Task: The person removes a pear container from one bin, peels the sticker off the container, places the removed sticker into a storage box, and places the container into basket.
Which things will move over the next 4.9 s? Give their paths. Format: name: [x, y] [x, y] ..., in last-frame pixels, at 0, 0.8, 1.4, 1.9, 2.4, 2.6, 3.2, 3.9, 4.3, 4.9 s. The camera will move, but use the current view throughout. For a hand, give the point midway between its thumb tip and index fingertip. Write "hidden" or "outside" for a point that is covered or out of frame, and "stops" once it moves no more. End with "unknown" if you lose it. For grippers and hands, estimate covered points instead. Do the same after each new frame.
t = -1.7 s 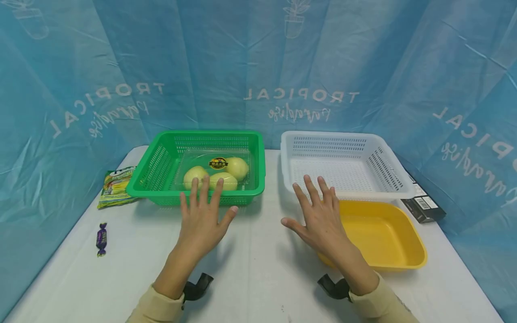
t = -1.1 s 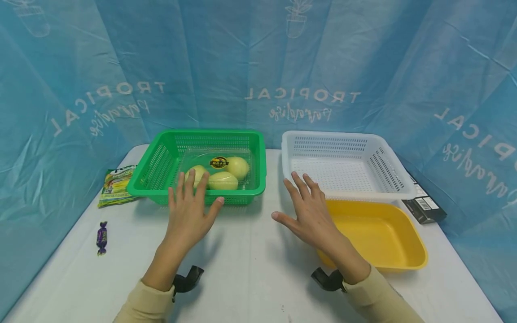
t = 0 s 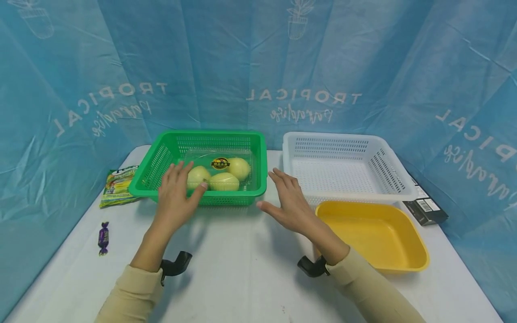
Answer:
left hand: [195, 172] [188, 167] [183, 167] [183, 163] [182, 162] [183, 162] [186, 164] [189, 166] [188, 167] [187, 162]
right hand: [258, 187] [251, 181] [249, 180] stops

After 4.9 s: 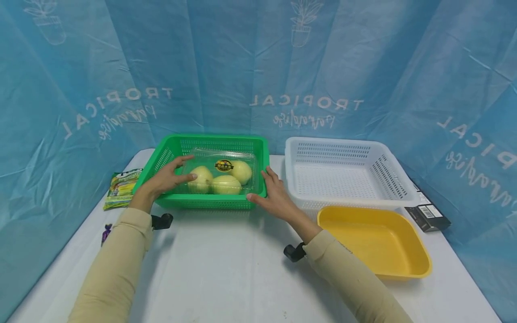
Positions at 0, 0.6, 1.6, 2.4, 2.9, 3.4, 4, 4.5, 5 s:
clear plastic container of pears: [219, 172] [219, 170] [220, 168] [222, 167] [221, 167] [219, 168] [210, 162] [205, 153] [202, 155]
black and gold sticker: [225, 165] [225, 163] [228, 161] [230, 161] [229, 162] [227, 163] [216, 150] [210, 141] [206, 141]
left hand: [191, 165] [189, 161] [191, 156] [194, 155] [191, 155] [188, 155] [172, 147] [162, 141] [154, 142]

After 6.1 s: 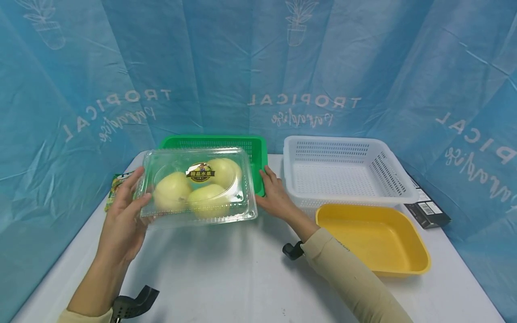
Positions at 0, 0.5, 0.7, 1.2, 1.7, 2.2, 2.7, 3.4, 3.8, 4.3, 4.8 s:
clear plastic container of pears: [198, 185] [198, 204] [201, 219] [205, 238] [210, 252] [214, 255] [220, 252] [228, 251] [233, 250] [240, 249] [245, 248]
black and gold sticker: [200, 172] [200, 192] [203, 205] [207, 224] [213, 238] [217, 241] [221, 237] [229, 237] [235, 237] [241, 236] [247, 234]
left hand: [143, 178] [141, 200] [144, 211] [152, 229] [158, 242] [166, 244] [173, 242] [184, 245] [192, 241] [199, 241] [206, 239]

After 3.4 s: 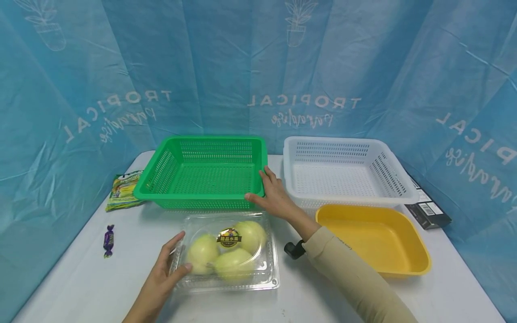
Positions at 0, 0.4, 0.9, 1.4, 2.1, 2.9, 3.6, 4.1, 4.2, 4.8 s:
clear plastic container of pears: [227, 251] [233, 250] [239, 249] [244, 249] stops
black and gold sticker: [229, 238] [235, 237] [241, 236] [247, 234] stops
left hand: [184, 245] [192, 242] [199, 241] [205, 239] stops
right hand: [249, 181] [249, 182] [249, 182] [249, 182] [250, 182] [249, 189] [241, 208] [238, 218] [237, 220] [234, 229]

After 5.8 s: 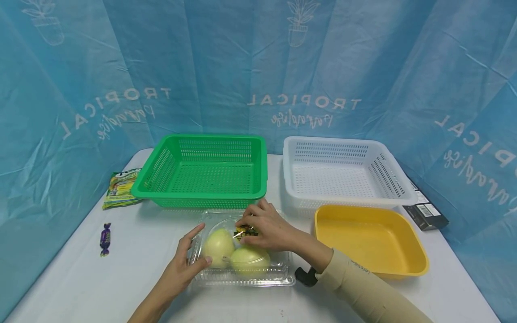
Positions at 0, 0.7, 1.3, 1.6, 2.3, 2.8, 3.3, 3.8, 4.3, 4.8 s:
black and gold sticker: [246, 232] [245, 232] [245, 232] [245, 233] [245, 232] [247, 228] [255, 219] [280, 209] [307, 208] [332, 213]
right hand: [233, 233] [236, 234] [238, 236] [240, 238] [241, 236] [243, 233] [254, 223] [275, 213] [304, 212] [328, 217]

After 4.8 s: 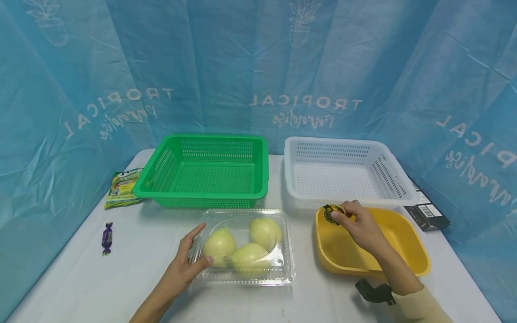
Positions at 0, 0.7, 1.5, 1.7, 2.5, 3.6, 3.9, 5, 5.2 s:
black and gold sticker: [334, 214] [356, 224] [359, 234] [356, 236] [353, 240] stops
right hand: [329, 218] [349, 226] [353, 237] [352, 240] [346, 244] [347, 231] [352, 227] [388, 192] [391, 186]

